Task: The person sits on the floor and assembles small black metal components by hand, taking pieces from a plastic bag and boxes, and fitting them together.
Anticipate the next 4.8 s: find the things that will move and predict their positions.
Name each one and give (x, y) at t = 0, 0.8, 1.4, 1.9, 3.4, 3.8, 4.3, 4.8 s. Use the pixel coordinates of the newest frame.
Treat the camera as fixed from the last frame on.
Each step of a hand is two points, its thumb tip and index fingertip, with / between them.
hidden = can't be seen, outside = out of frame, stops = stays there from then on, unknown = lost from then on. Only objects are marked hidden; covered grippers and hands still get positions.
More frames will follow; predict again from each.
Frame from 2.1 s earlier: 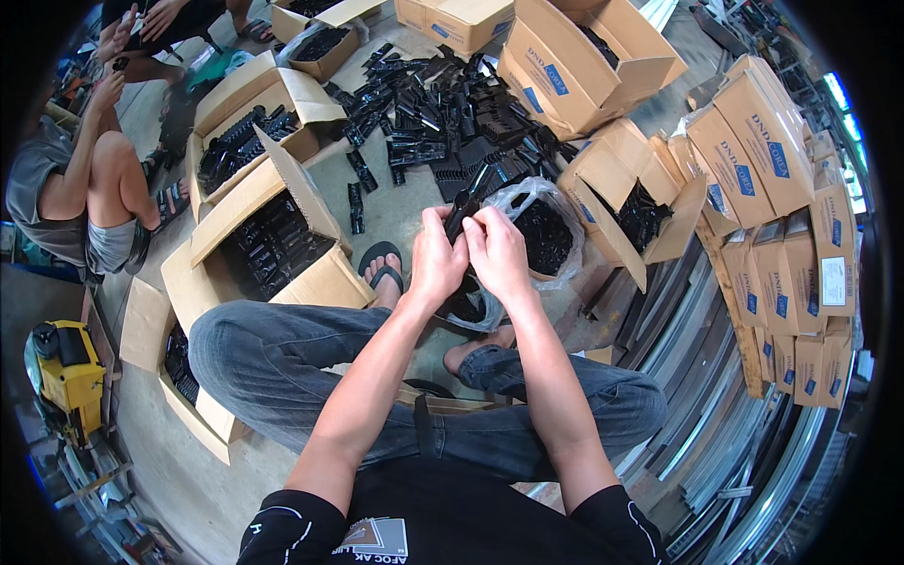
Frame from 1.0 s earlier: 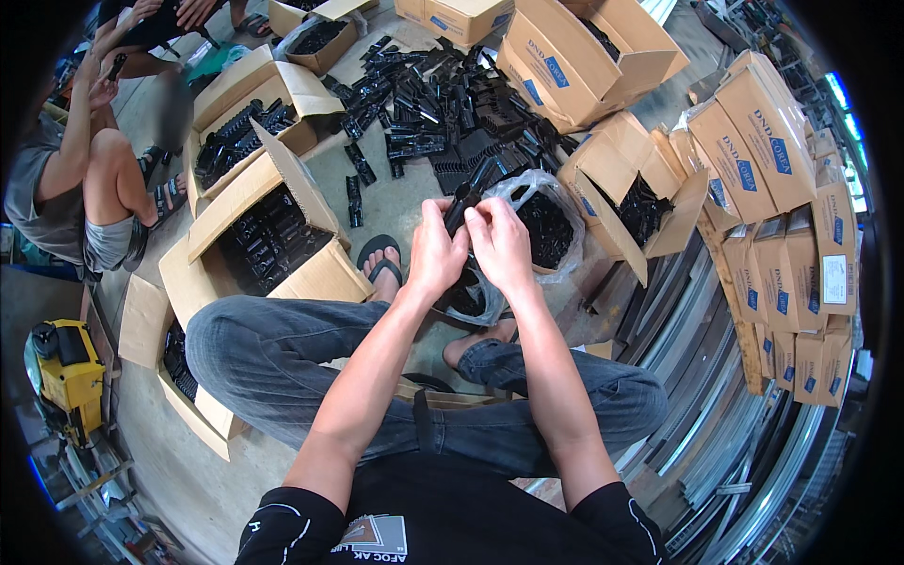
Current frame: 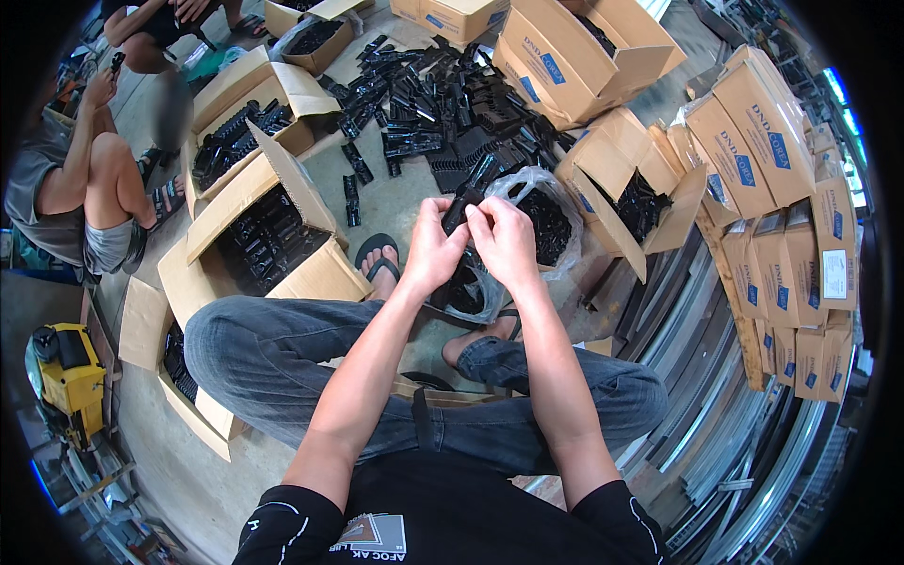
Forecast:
black metal tube joint: (469, 195) (498, 225) (479, 237) (468, 243) (450, 237) (437, 226) (435, 214) (446, 203)
left hand: (466, 224)/(449, 206) (487, 251)/(494, 241) (481, 224)/(496, 233) (470, 215)/(475, 213) (436, 205)/(464, 220) (416, 199)/(453, 206) (418, 191)/(445, 193) (444, 195)/(446, 186)
right hand: (473, 209)/(481, 215) (525, 191)/(509, 191) (490, 199)/(494, 205) (480, 201)/(484, 211) (533, 252)/(537, 246) (530, 232)/(532, 229) (476, 191)/(467, 180) (466, 195)/(465, 190)

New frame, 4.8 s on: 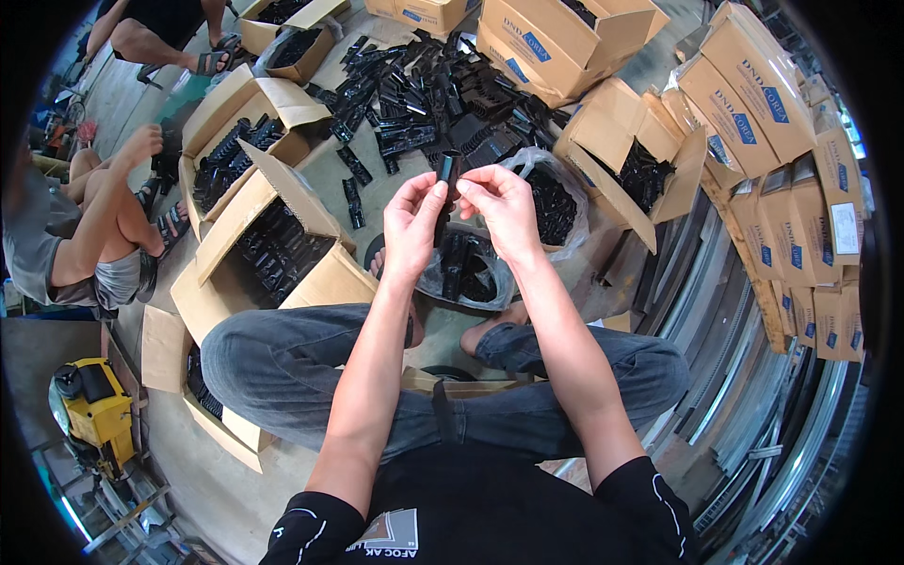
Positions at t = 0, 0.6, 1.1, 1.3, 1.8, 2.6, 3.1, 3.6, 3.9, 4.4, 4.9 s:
black metal tube joint: (444, 195) (469, 196) (465, 193) (463, 193) (465, 196) (464, 197) (474, 200) (476, 201) (471, 198) (473, 214) (463, 231)
left hand: (440, 187)/(442, 178) (469, 197)/(462, 177) (473, 205)/(458, 179) (474, 206)/(458, 179) (476, 206)/(464, 182) (474, 206)/(464, 185) (483, 210)/(469, 187) (485, 212)/(469, 186) (481, 210)/(465, 185) (485, 226)/(469, 204) (467, 235)/(470, 221)
right hand: (462, 184)/(461, 179) (497, 187)/(488, 181) (488, 187)/(485, 185) (485, 189)/(483, 187) (487, 190)/(485, 189) (481, 192)/(480, 192) (495, 194)/(494, 195) (497, 196)/(496, 196) (497, 193)/(490, 194) (481, 200)/(486, 200) (476, 205)/(479, 203)

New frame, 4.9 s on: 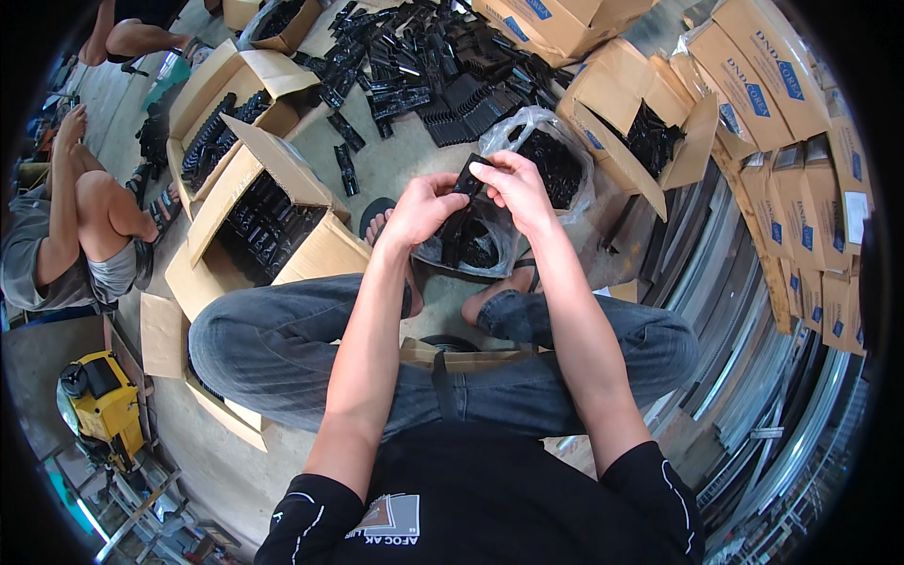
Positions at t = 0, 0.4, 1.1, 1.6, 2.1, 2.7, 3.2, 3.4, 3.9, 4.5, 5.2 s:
black metal tube joint: (462, 195) (445, 192) (445, 179) (450, 165) (455, 161) stops
left hand: (466, 198)/(469, 184) (455, 188)/(459, 182) (459, 183)/(450, 171) (455, 182)/(441, 166) (461, 178)/(440, 158) stops
right hand: (475, 167)/(478, 165) (482, 237)/(481, 237) (481, 246)/(480, 241) (480, 179)/(476, 177) (468, 166)/(474, 159) (467, 166)/(473, 162) (470, 156)/(475, 162) (467, 164)/(476, 162) (473, 154)/(479, 164) (468, 158)/(478, 158) (474, 144)/(484, 162)

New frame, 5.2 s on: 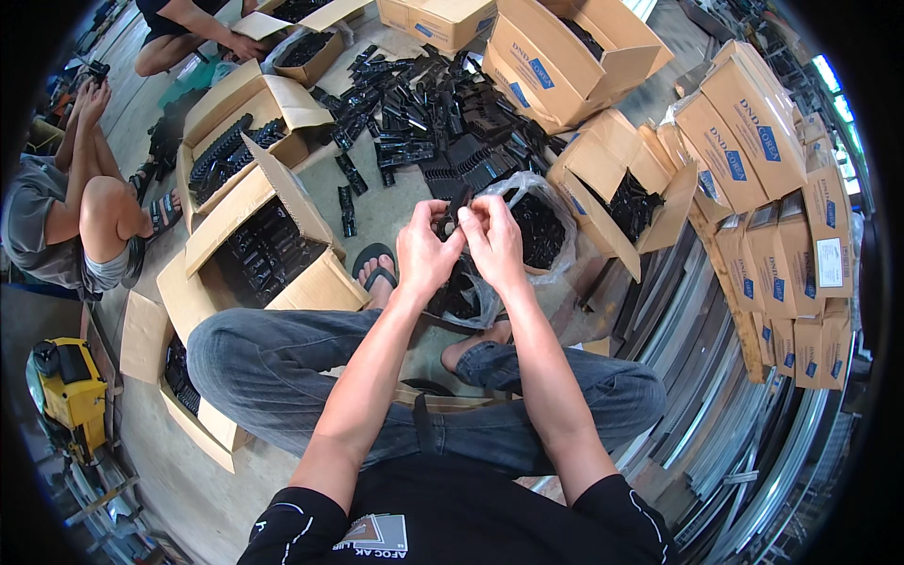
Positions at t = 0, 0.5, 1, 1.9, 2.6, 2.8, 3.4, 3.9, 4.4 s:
black metal tube joint: (453, 212) (455, 214) (456, 218) (233, 208) (297, 248) (298, 251) hidden hidden hidden
left hand: (460, 228)/(442, 207) (462, 224)/(450, 209) (465, 228)/(459, 213) (229, 229)/(228, 199) (296, 251)/(292, 248) (293, 264)/(285, 273) (275, 252)/(279, 258) (287, 182)/(289, 158) (418, 271)/(401, 229)
right hand: (473, 203)/(480, 220) (480, 208)/(476, 209) (468, 217)/(469, 206) (493, 215)/(495, 216) (473, 248)/(478, 248) (462, 252)/(466, 252) (482, 258)/(487, 261) (435, 289)/(462, 285) (431, 296)/(445, 289)

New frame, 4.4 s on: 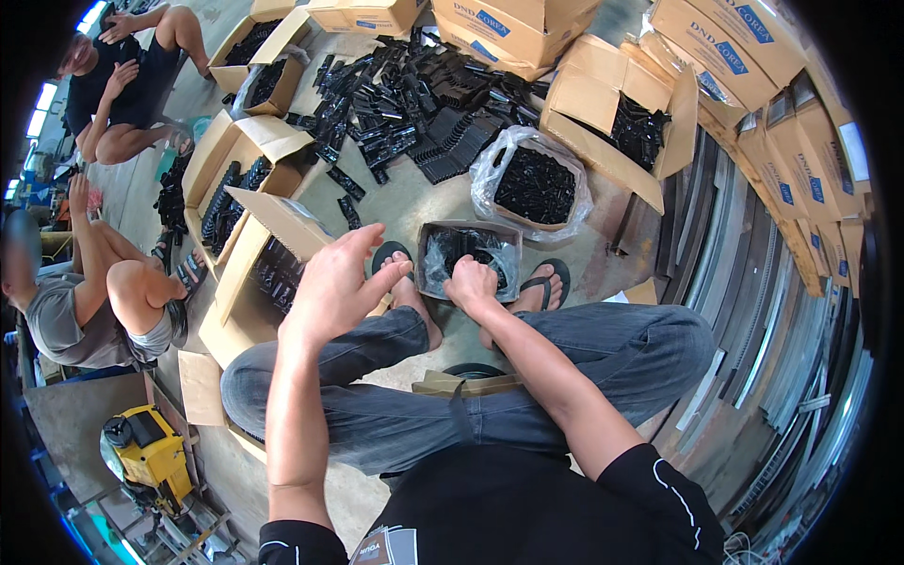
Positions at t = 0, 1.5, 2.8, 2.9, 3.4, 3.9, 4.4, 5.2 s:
black metal tube joint: hidden (450, 260) (437, 235) (437, 235) (439, 234) (441, 232) (442, 233) (439, 242)
left hand: (403, 268)/(380, 231) (431, 237)/(426, 237) (432, 233)/(435, 234) stops
right hand: (454, 280)/(467, 269) (450, 266)/(463, 275) (453, 253)/(452, 233) (453, 253)/(452, 234) (457, 253)/(453, 238) (455, 255)/(452, 239) (454, 262)/(449, 243) (449, 266)/(446, 252)

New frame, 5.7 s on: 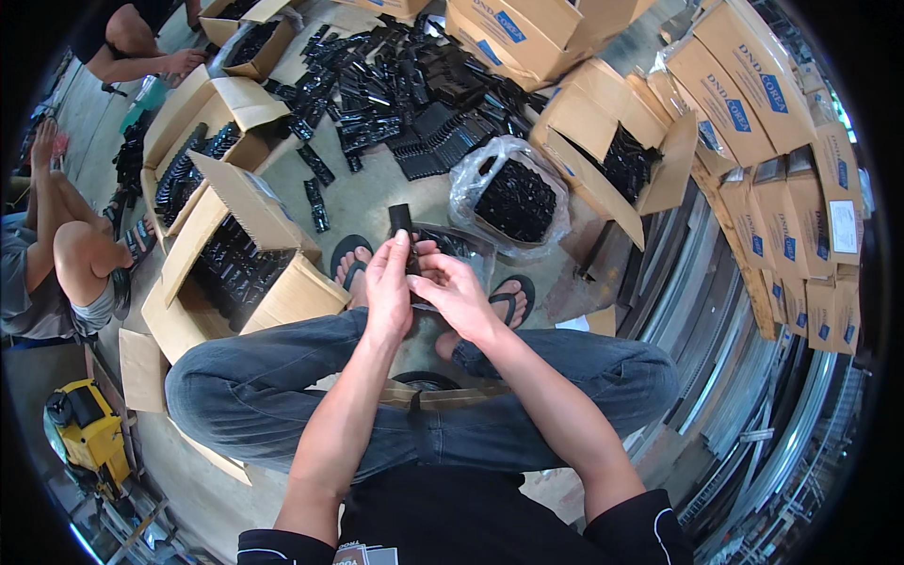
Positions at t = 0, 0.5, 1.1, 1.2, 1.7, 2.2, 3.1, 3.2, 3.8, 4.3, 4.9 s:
black metal tube joint: (407, 247) (395, 248) (416, 258) (416, 257) (412, 259) (404, 253) (436, 250) (436, 250) (437, 247) (435, 246) (445, 255)
small black bolt: hidden hidden hidden hidden hidden (438, 212) (456, 249) hidden hidden hidden hidden
left hand: (398, 235)/(416, 238) (381, 229)/(406, 231) (420, 244)/(424, 243) (421, 244)/(424, 243) (402, 234)/(429, 240) (393, 231)/(419, 230) (444, 251)/(448, 236) (447, 252)/(448, 237) (448, 254)/(444, 236) (448, 252)/(441, 236) (455, 268)/(439, 240)
right hand: (411, 281)/(408, 270) (480, 218)/(484, 223) (505, 231)/(510, 225) (506, 233)/(509, 226) (501, 226)/(507, 224) (449, 219)/(452, 209) (464, 238)/(458, 235) stops

